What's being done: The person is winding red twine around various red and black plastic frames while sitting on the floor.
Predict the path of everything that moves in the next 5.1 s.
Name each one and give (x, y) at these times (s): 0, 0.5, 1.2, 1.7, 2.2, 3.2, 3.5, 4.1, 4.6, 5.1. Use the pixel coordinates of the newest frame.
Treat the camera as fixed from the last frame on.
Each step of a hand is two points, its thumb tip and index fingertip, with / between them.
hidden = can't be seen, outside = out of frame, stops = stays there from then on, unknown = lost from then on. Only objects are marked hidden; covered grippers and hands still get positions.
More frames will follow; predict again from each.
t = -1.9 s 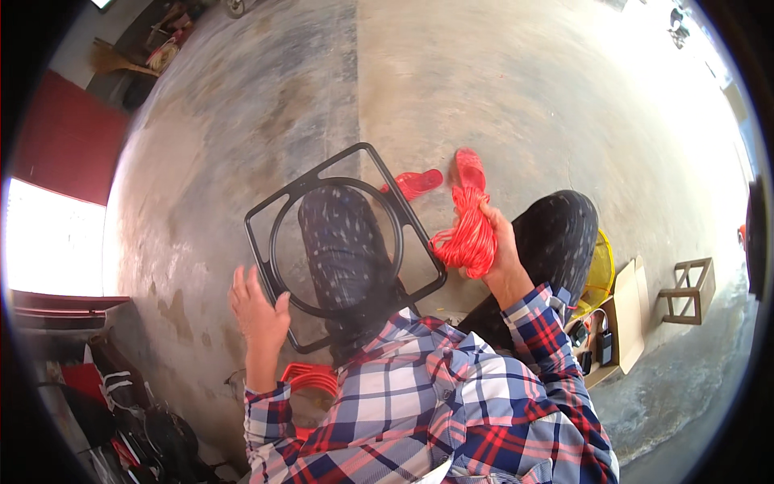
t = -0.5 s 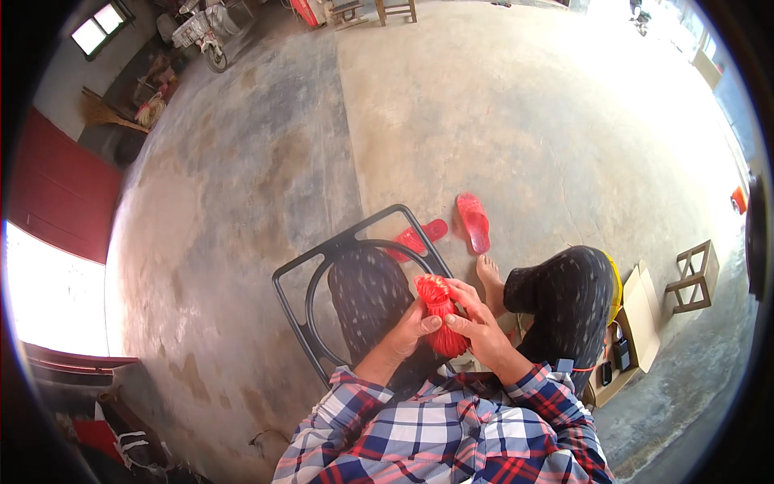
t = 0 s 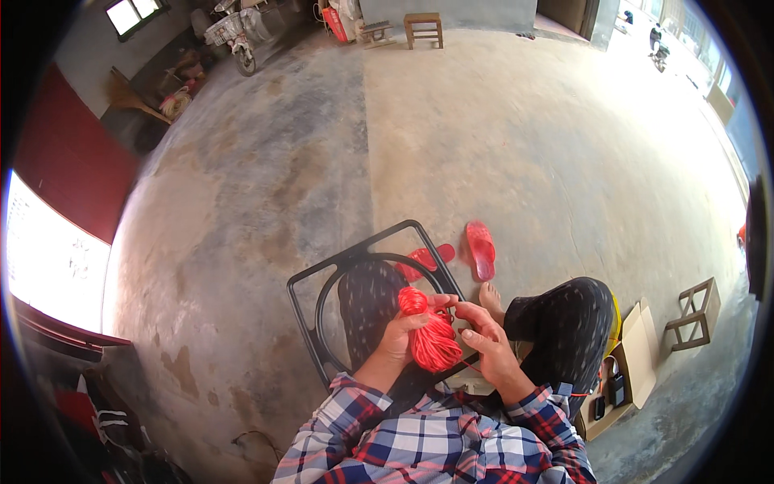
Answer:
red twine bundle: (427, 329) (435, 330) (431, 333) (453, 361) (413, 342) (373, 349) (395, 349) (289, 369) (287, 365) (292, 362)
left hand: (426, 317)/(445, 298) (440, 320)/(451, 297) (449, 324)/(447, 311) (475, 368)/(482, 342) (423, 335)/(420, 326) (366, 334)/(360, 326) (399, 332)/(399, 317) (479, 309)/(482, 294) (476, 303)/(475, 300) (478, 315)/(485, 299)
right hand: (464, 331)/(461, 304) (447, 344)/(443, 329) (471, 334)/(459, 303) (454, 360)/(446, 327) (602, 280)/(587, 266) (482, 355)/(481, 355) (477, 342)/(476, 339) (485, 332)/(484, 334) (524, 312)/(517, 313) (475, 347)/(472, 348)

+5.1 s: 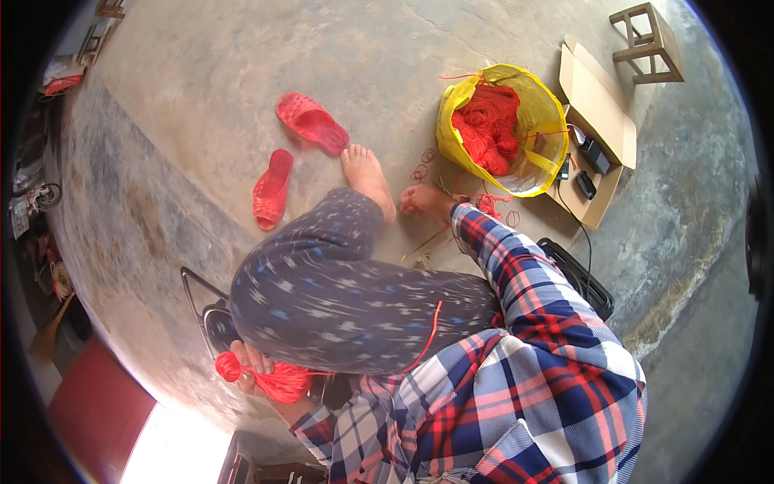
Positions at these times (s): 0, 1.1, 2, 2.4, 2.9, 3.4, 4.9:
red twine bundle: (266, 376) (263, 376) (260, 376) (254, 373) (253, 369) (250, 365) (259, 352)
small scissors: (452, 196) (452, 196) (452, 196) (452, 196) (452, 196) (480, 202) (494, 195)
left hand: (374, 174)/(366, 154) (374, 183)/(355, 152) (364, 161)/(363, 156) (367, 165)/(362, 155) (364, 160)/(361, 152) (363, 158)/(361, 151) (242, 352)/(238, 347)
right hand: (401, 202)/(400, 203) (417, 157)/(413, 155) (446, 192)/(446, 188) (433, 212)/(436, 210) (448, 237)/(450, 235) (470, 216)/(472, 217) (450, 208)/(454, 207)

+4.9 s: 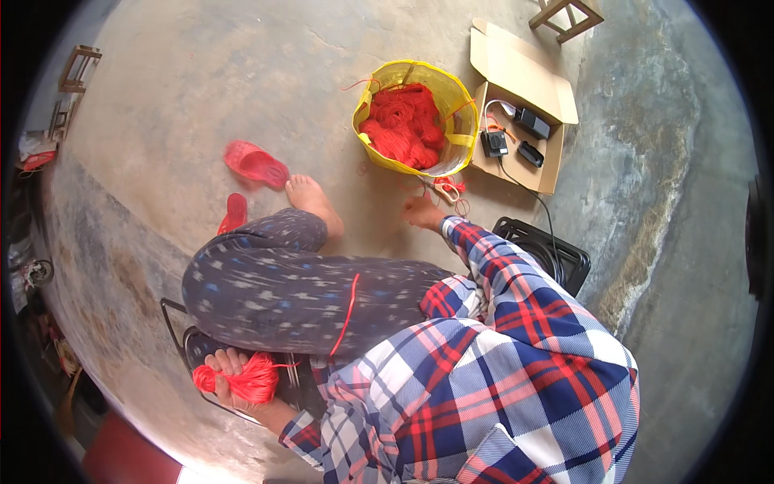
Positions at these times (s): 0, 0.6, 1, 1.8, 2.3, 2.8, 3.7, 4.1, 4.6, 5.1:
red twine bundle: (238, 379) (247, 369) (244, 356) (241, 330) (242, 329) (247, 317) stops
thin red rubber band: hidden hidden (224, 308) (234, 306) (236, 304) (264, 302) hidden hidden hidden (245, 296)
left hand: (222, 380)/(219, 378) (238, 366)/(229, 361) (236, 348)/(224, 335) (232, 315)/(226, 310) (234, 315)/(230, 305) (236, 303)/(229, 293) (240, 302)/(238, 295) (240, 304)/(234, 293) (251, 305)/(243, 295) (245, 301)/(240, 294)
right hand: (403, 213)/(407, 212) (318, 168)/(321, 171) (206, 292)/(218, 287) (236, 299)/(242, 299) (234, 281)/(237, 286) (252, 289)/(249, 281) (360, 174)/(357, 167) (425, 180)/(422, 176) (277, 251)/(266, 230) (250, 290)/(262, 291)

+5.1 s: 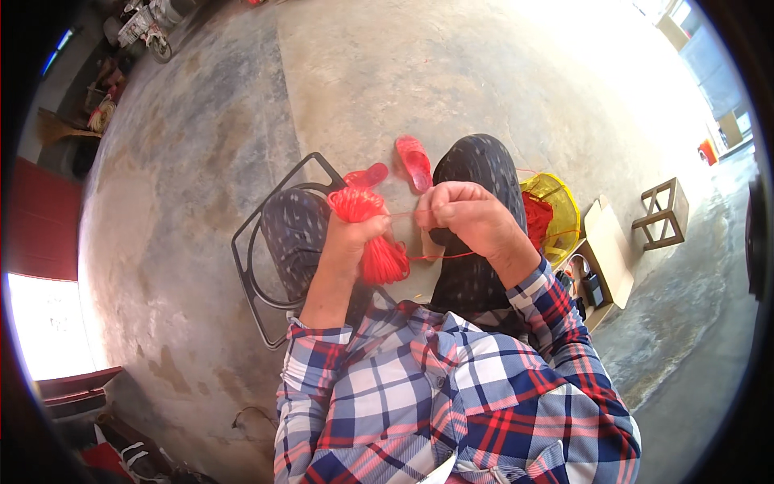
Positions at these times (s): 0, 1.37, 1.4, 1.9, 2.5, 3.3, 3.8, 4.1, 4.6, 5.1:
red twine bundle: (370, 235) (411, 211) (411, 209) (413, 219) (388, 236) (407, 257) (378, 239) (379, 241) (411, 249) (382, 242)
thin red rubber band: (403, 214) hidden hidden hidden (420, 228) hidden hidden hidden hidden hidden
left hand: (386, 220)/(383, 212) (400, 229)/(392, 192) (400, 230)/(390, 191) (405, 238)/(400, 213) (405, 233)/(402, 205) (429, 263)/(421, 236) (380, 222)/(382, 198) (378, 222)/(380, 199) (416, 255)/(404, 237) (383, 225)/(383, 204)
right hand: (433, 211)/(436, 221) (412, 224)/(413, 182) (414, 223)/(413, 186) (415, 237)/(414, 194) (435, 237)/(437, 238) (411, 193)/(421, 203) (415, 241)/(422, 237) (415, 228)/(420, 233) (414, 228)/(422, 229) (405, 245)/(416, 241)

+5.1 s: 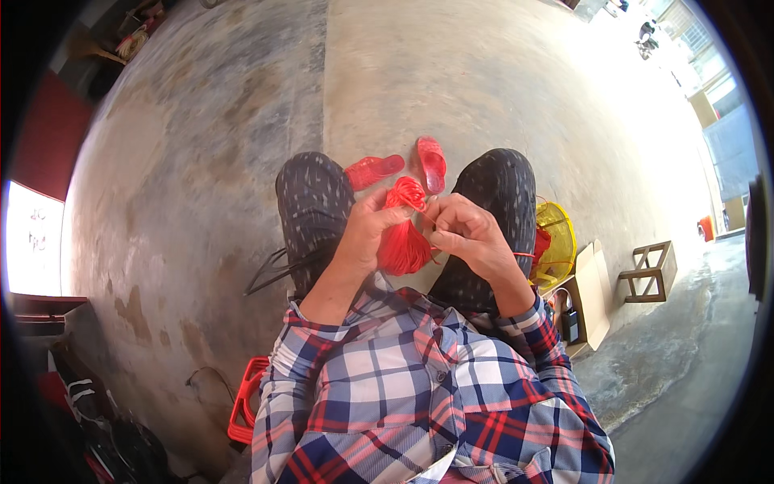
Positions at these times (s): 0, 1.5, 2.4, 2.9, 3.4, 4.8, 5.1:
red twine bundle: (403, 227) hidden (445, 218) (474, 200) (555, 190) (469, 231) (469, 230)
stack of red plastic frames: (250, 403) (250, 403) (250, 403) (250, 403) (250, 403) (268, 403) (266, 404)
left hand: (410, 210)/(413, 191) (416, 229)/(415, 212) (424, 215)/(440, 203) (432, 225)/(455, 230) (359, 258)/(360, 257) (309, 384)/(300, 391) (308, 394)/(305, 405)
right hand: (427, 235)/(437, 234) (418, 237)/(423, 223) (432, 211)/(445, 177) (468, 192)/(453, 165) (576, 161)/(567, 152) (462, 205)/(450, 196) (460, 204)/(451, 196)

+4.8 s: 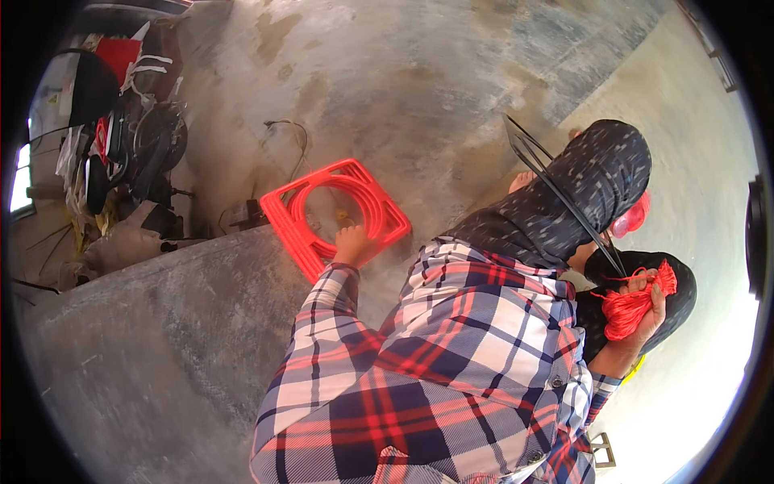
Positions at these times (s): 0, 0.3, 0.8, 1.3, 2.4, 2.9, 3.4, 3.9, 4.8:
red twine bundle: (636, 302) (636, 302) (634, 303) (632, 303) (628, 300) (629, 299) (628, 297) (620, 296) (616, 297)
black plastic frame: (566, 200) (566, 200) (566, 200) (566, 200) (566, 200) (566, 200) (566, 200) (573, 198) (686, 201)
stack of red plastic frames: (335, 218) (336, 218) (335, 217) (314, 219) (316, 220) (312, 226) (310, 234) stops
left hand: (376, 237)/(360, 233) (368, 244)/(351, 247) (361, 254)/(341, 248) (347, 251)/(326, 244) (363, 244)/(346, 241) (391, 236)/(381, 235) (462, 206)/(457, 207) (512, 105)/(529, 145) (588, 135)/(606, 132)
right hand: (653, 286)/(652, 271) (653, 284)/(651, 271) (651, 286)/(649, 273) (648, 287)/(647, 271) (645, 284)/(644, 272) (645, 280)/(643, 269) (644, 280)/(643, 271) (634, 282)/(633, 270) (622, 283)/(625, 273)

